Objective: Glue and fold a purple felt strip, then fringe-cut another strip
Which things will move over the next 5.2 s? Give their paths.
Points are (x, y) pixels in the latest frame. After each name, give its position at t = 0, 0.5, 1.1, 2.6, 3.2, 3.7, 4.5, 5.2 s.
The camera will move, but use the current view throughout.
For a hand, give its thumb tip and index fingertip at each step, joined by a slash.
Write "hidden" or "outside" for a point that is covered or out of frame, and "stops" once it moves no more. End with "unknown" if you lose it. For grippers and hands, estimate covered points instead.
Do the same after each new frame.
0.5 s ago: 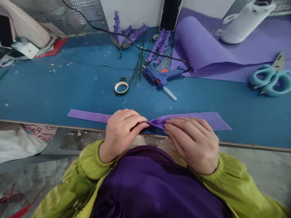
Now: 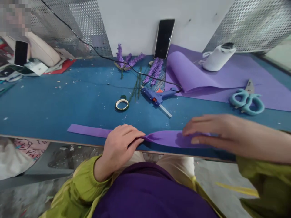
purple felt strip: (147, 137) (147, 135) (144, 132) (141, 129) stops
blue hot glue gun: (157, 97) (153, 96) (180, 84) (177, 140) (173, 142) (173, 141) (172, 137) (173, 140)
left hand: (143, 138)/(145, 136) (143, 137)/(145, 134) (141, 134)/(142, 131) (138, 132)/(140, 129) (141, 132)/(142, 128) stops
right hand: (191, 140)/(184, 141) (166, 94)/(156, 92) (173, 91)/(169, 82) (177, 130)/(172, 133) (173, 132)/(169, 135) (173, 132)/(169, 134) (170, 130)/(171, 133) (171, 132)/(173, 135)

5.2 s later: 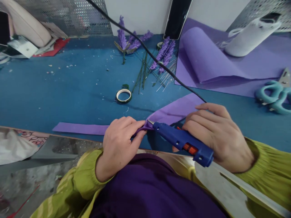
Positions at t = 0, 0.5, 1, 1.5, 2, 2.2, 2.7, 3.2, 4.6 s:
purple felt strip: (145, 127) (146, 125) (144, 127) (147, 128) (146, 158) (143, 135) (149, 134) (150, 137) (159, 150)
blue hot glue gun: (185, 141) (184, 134) (186, 147) (238, 103) (173, 92) (161, 98) (164, 98) stops
left hand: (144, 128)/(147, 124) (144, 129)/(147, 124) (144, 129)/(148, 123) (143, 131)/(147, 128) (137, 150)/(145, 150) (136, 136)/(141, 133) (143, 135)/(147, 132) (152, 143)/(149, 136) (162, 151)/(158, 148)
right hand: (182, 132)/(184, 135) (183, 128)/(187, 132) (187, 133)/(183, 138) (202, 116)/(213, 98) (173, 96)/(172, 88) (168, 100)/(163, 93) (195, 173)/(190, 105) (166, 140)/(167, 129) (167, 149)/(166, 150)

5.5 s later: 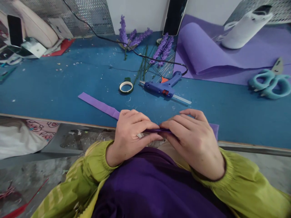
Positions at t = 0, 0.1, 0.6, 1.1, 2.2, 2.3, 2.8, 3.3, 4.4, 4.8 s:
purple felt strip: (155, 130) (159, 130) (153, 130) (152, 129) (134, 118) (134, 117) (134, 120) (144, 117) (142, 115) (140, 111)
blue hot glue gun: (163, 88) (163, 88) (163, 88) (163, 88) (163, 88) (163, 88) (163, 88) (163, 88) (162, 90) (214, 48)
left hand: (164, 133)/(158, 129) (161, 131)/(157, 130) (145, 128)/(144, 129) (133, 124)/(131, 126) (97, 113)/(99, 112) (98, 114)/(99, 113) (110, 120)/(103, 103) (144, 117)/(141, 116) (141, 115)/(141, 114) (138, 112)/(139, 111)
right hand: (161, 127)/(161, 129) (161, 128)/(162, 130) (170, 130)/(167, 132) (174, 129)/(170, 131) (171, 120)/(170, 121) (171, 118)/(170, 119) (170, 118)/(169, 118) (170, 125)/(166, 112) (171, 80)/(159, 82) (189, 66)/(192, 52)

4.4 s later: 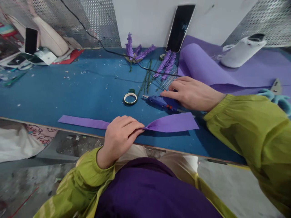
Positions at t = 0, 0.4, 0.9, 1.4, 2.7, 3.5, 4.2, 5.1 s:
purple felt strip: (145, 128) (143, 124) (142, 123) stops
blue hot glue gun: (165, 103) (216, 76) (183, 134) (179, 136) (177, 134) (177, 129) (177, 129) (180, 123)
left hand: (144, 128)/(144, 127) (141, 125)/(142, 124) (141, 125)/(142, 124) (140, 125)/(141, 124) (144, 125)/(146, 120) (142, 126)/(145, 120) stops
right hand: (173, 95)/(162, 95) (192, 87)/(195, 74) (183, 131)/(173, 126) (180, 131)/(173, 129) (179, 129)/(174, 129) (179, 124)/(177, 125) (180, 125)/(177, 127) (184, 121)/(183, 123)

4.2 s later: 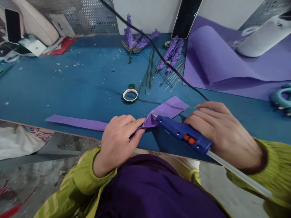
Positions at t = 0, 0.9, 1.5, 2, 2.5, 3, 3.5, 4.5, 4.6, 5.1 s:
purple felt strip: (142, 127) (142, 126) (143, 127) (143, 131) (149, 136) (156, 141) (161, 144) (119, 131) stops
blue hot glue gun: (185, 133) (189, 126) (200, 113) (173, 92) (177, 93) stops
left hand: (143, 128)/(147, 121) (143, 127)/(146, 121) (142, 128)/(147, 122) (142, 133)/(148, 127) (149, 138)/(153, 132) (158, 141)/(157, 139) (164, 145)/(161, 144) (171, 151)/(169, 149) (173, 153)/(169, 149) (174, 156)/(170, 150)
right hand: (188, 129)/(184, 129) (195, 124)/(191, 125) (204, 115)/(195, 106) (188, 89)/(171, 81) (171, 144)/(175, 128) (183, 145)/(186, 146) (184, 149)/(186, 152) (178, 151)/(180, 154) (178, 150)/(179, 154) (178, 153)/(180, 149)

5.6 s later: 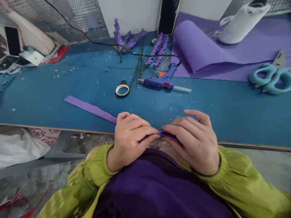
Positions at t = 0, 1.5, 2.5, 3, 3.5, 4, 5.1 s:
purple felt strip: (114, 119) (128, 123) (141, 126) (127, 123) (129, 122) (141, 132) (113, 120)
right hand: (162, 132)/(163, 130) (163, 132)/(164, 129) (164, 132)/(164, 129) (166, 131)/(168, 129) (170, 132)/(171, 130) (167, 132)/(168, 129) (161, 135)/(160, 133)

